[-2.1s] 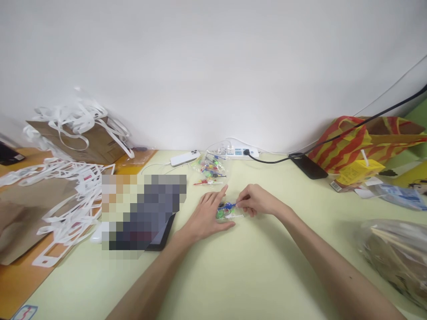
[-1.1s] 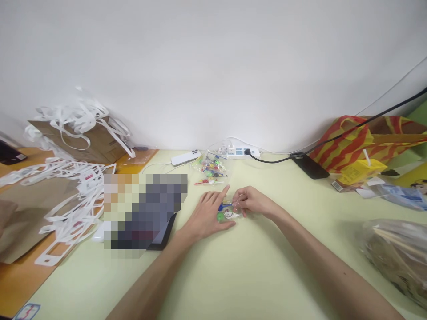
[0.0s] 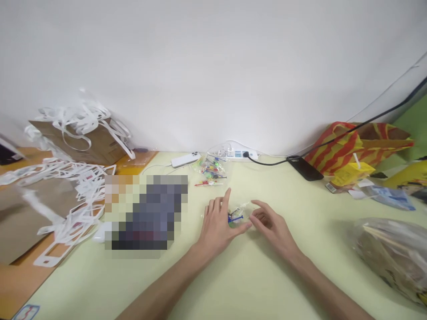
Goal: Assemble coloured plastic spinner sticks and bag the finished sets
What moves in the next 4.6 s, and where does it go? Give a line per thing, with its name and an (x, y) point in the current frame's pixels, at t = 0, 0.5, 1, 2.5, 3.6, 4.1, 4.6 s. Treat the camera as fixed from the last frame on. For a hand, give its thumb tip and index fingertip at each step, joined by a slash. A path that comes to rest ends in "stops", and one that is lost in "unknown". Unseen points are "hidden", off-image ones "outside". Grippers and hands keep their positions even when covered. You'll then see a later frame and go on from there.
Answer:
clear bag of coloured spinners: (236, 215) (230, 231) (255, 230) (247, 233) (245, 242) (246, 244) (245, 236)
assembled blue spinner: (233, 219) (230, 228) (259, 234) (251, 237) (249, 243) (249, 241) (249, 237)
left hand: (245, 221)/(230, 189) (232, 208)/(230, 207) (238, 211)/(238, 216) (233, 205)/(232, 216) (234, 204)/(232, 200) (239, 212)/(234, 203) (235, 205)/(233, 201)
right hand: (251, 216)/(251, 204) (250, 223)/(251, 226) (277, 220)/(271, 219) (265, 210)/(266, 219) (260, 212)/(260, 216) (259, 213)/(262, 212) (267, 209)/(263, 203)

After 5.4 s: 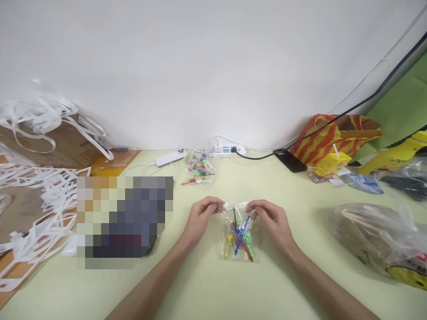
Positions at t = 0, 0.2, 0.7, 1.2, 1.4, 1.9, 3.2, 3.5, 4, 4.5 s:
clear bag of coloured spinners: (239, 234) (241, 236) (243, 236) (253, 173) (252, 173) (249, 173) (219, 194) (208, 188) (213, 190) (235, 190)
assembled blue spinner: (240, 236) (243, 235) (247, 235) (252, 170) (251, 171) (249, 171) (217, 194) (215, 192) (211, 190) (231, 190)
left hand: (219, 204)/(224, 205) (225, 209)/(224, 209) (225, 209)/(221, 205) (204, 201)/(212, 197) (202, 201)/(210, 194) (203, 204)/(212, 193) (209, 203)/(212, 185) (210, 202)/(213, 186) (209, 203)/(210, 187) (212, 207)/(217, 191)
right hand: (255, 207)/(248, 210) (252, 208)/(251, 204) (250, 206)/(251, 207) (266, 173)/(271, 173) (266, 175)/(271, 172) (253, 183)/(255, 171) (220, 222)/(216, 199) (211, 210)/(209, 188) (248, 207)/(242, 204) (223, 220)/(219, 202)

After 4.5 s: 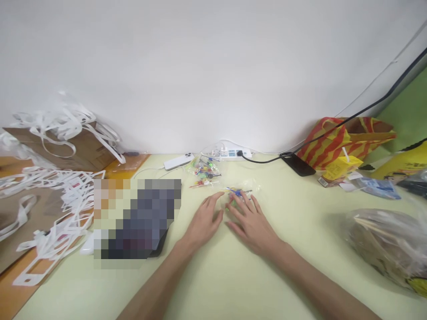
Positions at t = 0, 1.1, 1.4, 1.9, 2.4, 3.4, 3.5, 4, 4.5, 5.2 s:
clear bag of coloured spinners: (241, 193) (272, 169) stops
clear plastic bag: (205, 181) (230, 198) (230, 199) (231, 207) (246, 222) (218, 184) (219, 190) (228, 189) (219, 183) (216, 188)
blue spinner arrow: hidden hidden hidden hidden hidden (253, 228) (253, 228) (253, 228) (253, 228) (262, 215)
blue spinner hub with clear base: hidden hidden hidden hidden hidden (253, 229) (253, 229) (253, 229) (253, 229) (262, 216)
black spinner hub with clear base: hidden hidden hidden hidden hidden (269, 235) (269, 235) (269, 235) (267, 232) (288, 225)
left hand: (219, 210)/(223, 194) (231, 216)/(229, 200) (225, 213)/(224, 194) (221, 220)/(224, 196) (226, 223)/(241, 212) (210, 195)/(210, 176) (213, 199)/(213, 181) (233, 206)/(230, 187) (228, 194)/(226, 181) (268, 272)/(262, 214)
right hand: (230, 223)/(226, 205) (253, 217)/(246, 199) (251, 215)/(246, 202) (261, 211)/(251, 209) (272, 203)/(263, 201) (272, 205)/(263, 205) (267, 211)/(261, 212) (261, 220)/(261, 222) (260, 225)/(262, 227) (270, 214)/(275, 220)

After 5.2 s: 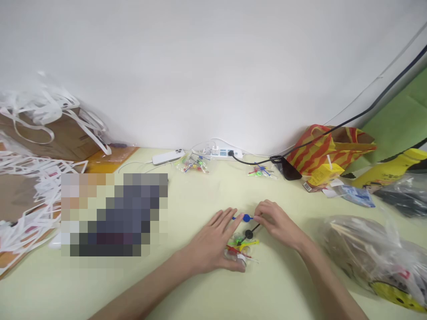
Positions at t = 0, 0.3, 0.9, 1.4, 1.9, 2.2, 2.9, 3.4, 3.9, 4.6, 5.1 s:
clear plastic bag: (206, 188) (206, 188) (206, 188) (195, 188) stops
blue spinner arrow: (246, 218) (264, 194) (243, 208) (221, 221) (214, 227) (216, 227) (217, 230) (218, 230) (218, 230) (231, 220) (206, 220)
blue spinner hub with clear base: (246, 219) (264, 195) (242, 209) (221, 222) (212, 229) (213, 231) (216, 235) (217, 234) (215, 235) (198, 218) (192, 219)
black spinner arrow: (250, 234) (265, 225) (264, 225) stops
bunch of red, yellow and white spinners: (242, 252) (257, 250) (257, 242) stops
left hand: (245, 275)/(245, 216) (266, 269)/(266, 228) (222, 217)/(226, 201) (206, 202)/(206, 187) (215, 238)/(218, 226) (215, 238)/(217, 231) (217, 239)/(217, 238) (218, 239)/(218, 239) (218, 240)/(214, 241) (201, 222)/(199, 221) (197, 226)/(198, 219)
right hand: (254, 217)/(258, 223) (273, 200)/(274, 205) (254, 221)/(253, 230) (231, 225)/(237, 241) (221, 231)/(222, 248) (217, 242)/(216, 249) (223, 239)/(220, 246) (226, 239)/(226, 250) (224, 238)/(225, 248) (240, 223)/(240, 233) (207, 225)/(210, 236)

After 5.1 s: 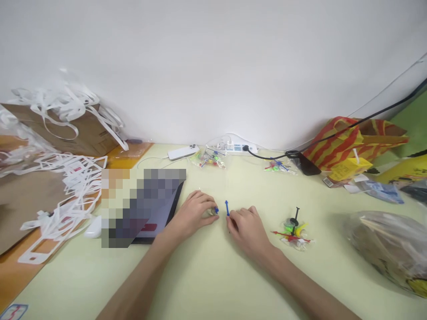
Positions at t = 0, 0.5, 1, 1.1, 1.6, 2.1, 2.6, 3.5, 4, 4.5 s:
blue spinner arrow: (228, 212) (228, 216) (228, 216) (228, 216) (223, 216) (229, 200) stops
black spinner arrow: (295, 221) (295, 221) (298, 219) (299, 221) (301, 210) (259, 234) (247, 216) (242, 218) (286, 198) (248, 218)
black spinner hub with clear base: (294, 222) (294, 222) (294, 219) (295, 220) (296, 206) (253, 233) (243, 223) (240, 227) (227, 221) (232, 215)
left hand: (219, 217)/(219, 211) (226, 219)/(230, 206) (227, 218)/(233, 214) (227, 216)/(231, 215) (227, 215)/(231, 208) (247, 238)/(258, 229) (241, 232)/(244, 222) (243, 232)/(241, 231) (231, 219)/(230, 224) (236, 220)/(236, 214)
right hand: (230, 217)/(233, 227) (293, 199)/(297, 206) (290, 210)/(288, 211) (291, 208)/(288, 209) (294, 194)/(293, 194) (257, 214)/(255, 221) (243, 236)/(254, 249) (249, 234)/(248, 243) (281, 211)/(285, 227) (248, 227)/(254, 245)

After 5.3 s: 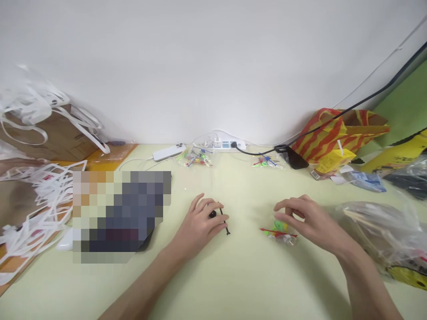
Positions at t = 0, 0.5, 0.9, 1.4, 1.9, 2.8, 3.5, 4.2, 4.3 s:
green spinner arrow: (279, 228) (277, 225) (259, 204) (232, 227) (231, 222) (235, 230) (235, 230) (241, 204) (239, 210)
green spinner hub with clear base: (280, 226) (279, 223) (260, 208) (226, 223) (228, 223) (230, 229) (230, 229) (223, 209) (225, 213)
left hand: (222, 221)/(227, 219) (223, 221)/(224, 223) (227, 224)/(232, 212) (229, 228)/(231, 223) (228, 228)/(230, 221) (230, 229)/(230, 230) (230, 229)/(231, 232) (223, 214)/(224, 207) (228, 217)/(230, 211)
right hand: (278, 215)/(275, 213) (269, 222)/(276, 226) (260, 208)/(263, 212) (240, 231)/(238, 231) (229, 231)/(235, 240) (235, 231)/(244, 243) (236, 233)/(230, 232) (244, 213)/(257, 233) (240, 217)/(253, 235)

